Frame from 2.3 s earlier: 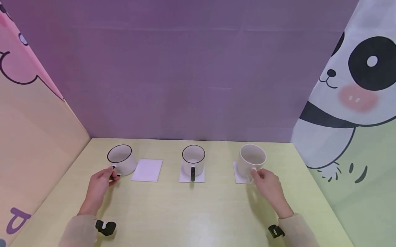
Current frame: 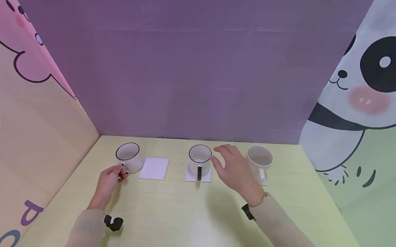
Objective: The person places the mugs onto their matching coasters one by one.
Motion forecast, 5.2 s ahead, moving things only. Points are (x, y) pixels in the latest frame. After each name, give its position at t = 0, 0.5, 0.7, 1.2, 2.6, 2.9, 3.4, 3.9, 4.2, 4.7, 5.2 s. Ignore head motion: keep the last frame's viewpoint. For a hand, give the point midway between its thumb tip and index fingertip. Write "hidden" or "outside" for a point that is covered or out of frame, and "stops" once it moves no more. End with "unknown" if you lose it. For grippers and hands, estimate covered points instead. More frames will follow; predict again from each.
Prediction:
right hand: (207, 154) (195, 152) (190, 151) (178, 151) (160, 150) (158, 153) (157, 158) (159, 167) (161, 172) stops

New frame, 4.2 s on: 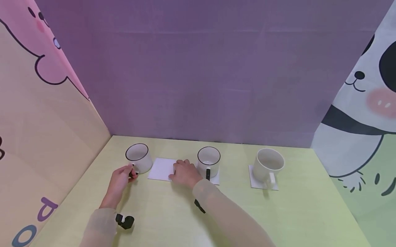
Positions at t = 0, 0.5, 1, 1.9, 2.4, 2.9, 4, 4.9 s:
white mug with black rim and handle: (139, 158) (140, 159) (139, 158) (139, 153) (145, 155) (152, 156) (161, 160) (161, 160)
left hand: (131, 167) (131, 167) (130, 167) (130, 164) (136, 165) (142, 165) (152, 169) (152, 169)

